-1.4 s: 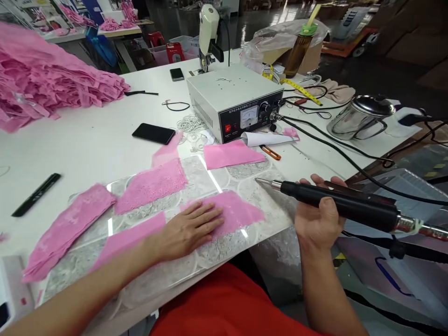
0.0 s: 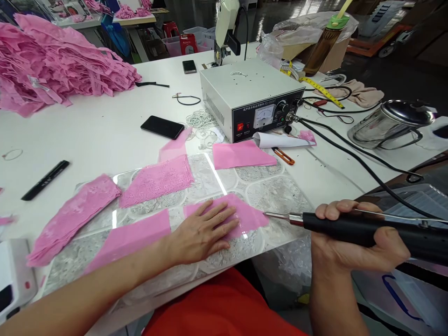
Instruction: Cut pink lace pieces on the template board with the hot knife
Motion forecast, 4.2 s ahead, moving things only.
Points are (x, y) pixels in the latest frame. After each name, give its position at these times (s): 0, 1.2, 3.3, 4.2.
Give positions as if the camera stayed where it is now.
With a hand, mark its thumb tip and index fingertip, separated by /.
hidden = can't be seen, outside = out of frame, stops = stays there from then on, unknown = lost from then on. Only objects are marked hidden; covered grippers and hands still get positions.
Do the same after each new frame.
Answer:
black-handled hot knife: (374, 232) (388, 242) (273, 253) (230, 286)
left hand: (228, 246)/(240, 222) (229, 245)/(235, 221) (182, 253)/(203, 249) (183, 253)/(204, 245)
right hand: (372, 223)/(358, 211) (389, 236)/(369, 217) (301, 245)/(281, 231) (245, 268)/(242, 253)

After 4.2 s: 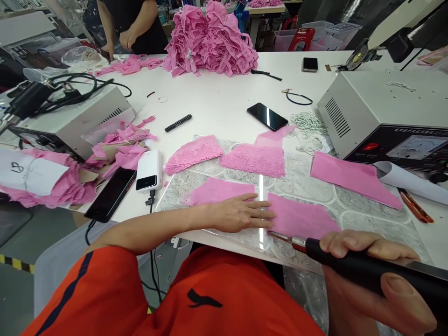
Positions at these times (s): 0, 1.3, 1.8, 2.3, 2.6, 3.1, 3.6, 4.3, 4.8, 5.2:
black-handled hot knife: (389, 274) (342, 252) (292, 233) (248, 216) (224, 207) (210, 202) (210, 203) (254, 169) (251, 169) (292, 170)
left hand: (255, 221)/(272, 227) (226, 228)/(239, 217) (193, 203)/(214, 203) (174, 203)/(196, 201) (171, 204)/(192, 203) (172, 206)/(192, 206) (173, 207)/(191, 208) (195, 210)/(206, 202) (195, 211)/(205, 203) (192, 208)/(204, 201)
right hand: (382, 273)/(373, 258) (340, 253)/(332, 232) unknown

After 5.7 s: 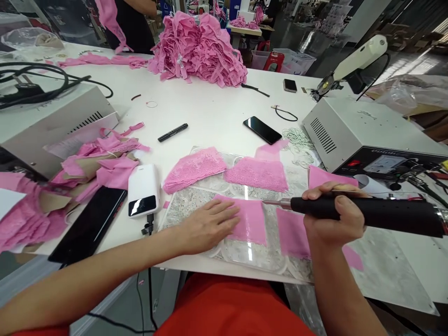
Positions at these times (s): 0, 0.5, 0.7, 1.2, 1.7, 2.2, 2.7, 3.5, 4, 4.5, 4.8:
black-handled hot knife: (364, 211) (366, 213) (366, 212) (367, 213) (368, 214) (363, 213) (370, 212) (380, 223) (380, 223) (381, 223) (388, 234)
left hand: (229, 230)/(238, 221) (250, 231)/(258, 218) (251, 232)/(258, 218) (251, 232)/(259, 218) (251, 233)/(258, 218) (251, 232)/(258, 219) (250, 233)/(259, 219) (237, 251)/(249, 235) (237, 252)/(249, 235) (238, 253)/(250, 236) (238, 258)/(250, 239)
right hand: (337, 200)/(337, 195) (338, 201)/(339, 194) (336, 200)/(339, 193) (334, 201)/(337, 193) (337, 202)/(339, 193) (332, 200)/(335, 193) (340, 201)/(341, 195) (348, 216)/(346, 206) (347, 214)/(343, 206) (348, 213)/(346, 207) (361, 226)/(353, 217)

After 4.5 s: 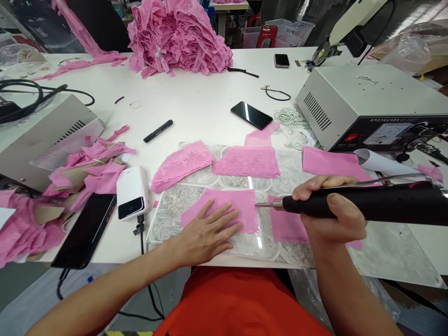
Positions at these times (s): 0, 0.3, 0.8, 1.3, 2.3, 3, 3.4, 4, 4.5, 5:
black-handled hot knife: (364, 203) (370, 215) (366, 216) (332, 194) (287, 182) (284, 183) (289, 181) (279, 182) (247, 184) (241, 189)
left hand: (230, 245)/(241, 227) (230, 249)/(241, 230) (229, 250)/(240, 231) (202, 237)/(211, 218) (192, 242)/(201, 223) (193, 247)/(200, 226) (192, 251)/(198, 228) (191, 254)/(198, 231) (190, 258)/(194, 234) (190, 260)/(194, 234)
right hand: (330, 196)/(329, 189) (341, 209)/(335, 200) (334, 211)/(330, 203) (302, 184)/(305, 178) (262, 175)/(267, 171) (258, 176)/(264, 174) (263, 175)/(269, 171) (255, 176)/(260, 171) (224, 180)/(229, 176) (220, 183)/(227, 181)

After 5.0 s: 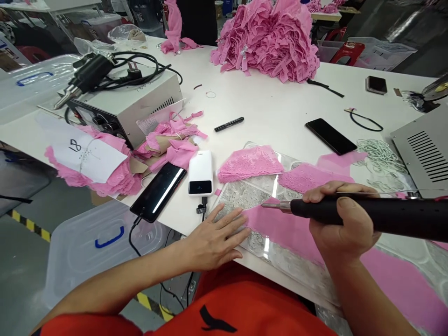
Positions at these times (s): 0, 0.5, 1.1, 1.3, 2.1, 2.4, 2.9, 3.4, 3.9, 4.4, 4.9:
black-handled hot knife: (371, 214) (361, 215) (341, 223) (351, 223) outside outside outside outside outside outside outside
left hand: (241, 255)/(249, 232) (239, 256)/(248, 233) (239, 256)/(246, 233) (238, 251)/(247, 232) (343, 293)/(350, 275) (340, 295)/(344, 271) (355, 294)/(350, 263) (354, 292)/(355, 262) (344, 287)/(355, 262) (338, 277)/(356, 261) (333, 273)/(358, 262)
right hand: (333, 197)/(341, 197) (321, 200)/(332, 200) (301, 206)/(307, 205) (307, 205)/(313, 202) outside outside outside outside outside outside outside

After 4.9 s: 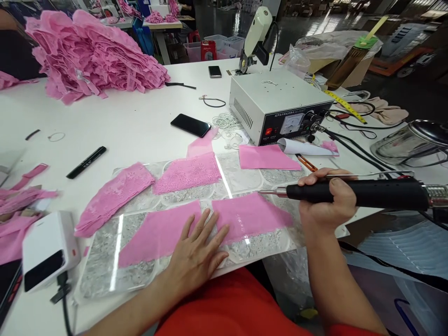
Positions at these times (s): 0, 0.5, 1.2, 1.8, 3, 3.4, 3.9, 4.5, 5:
black-handled hot knife: (357, 192) (350, 189) (427, 226) (411, 220) (375, 202) (349, 198) (322, 190) (295, 190) (285, 196)
left hand: (222, 247)/(229, 226) (221, 246)/(227, 226) (226, 251)/(229, 229) (226, 252)/(229, 230) (220, 250)/(228, 231) (223, 254)/(229, 234) (226, 258)/(229, 234) (229, 261)/(231, 236) (227, 267)/(226, 248)
right hand: (330, 182)/(331, 180) (320, 178)/(321, 179) (387, 214)/(387, 208) (382, 212)/(382, 206) (340, 192)/(342, 190) (335, 196)/(335, 192) (298, 185)/(301, 182) (276, 188)/(277, 184) (268, 194)/(270, 189)

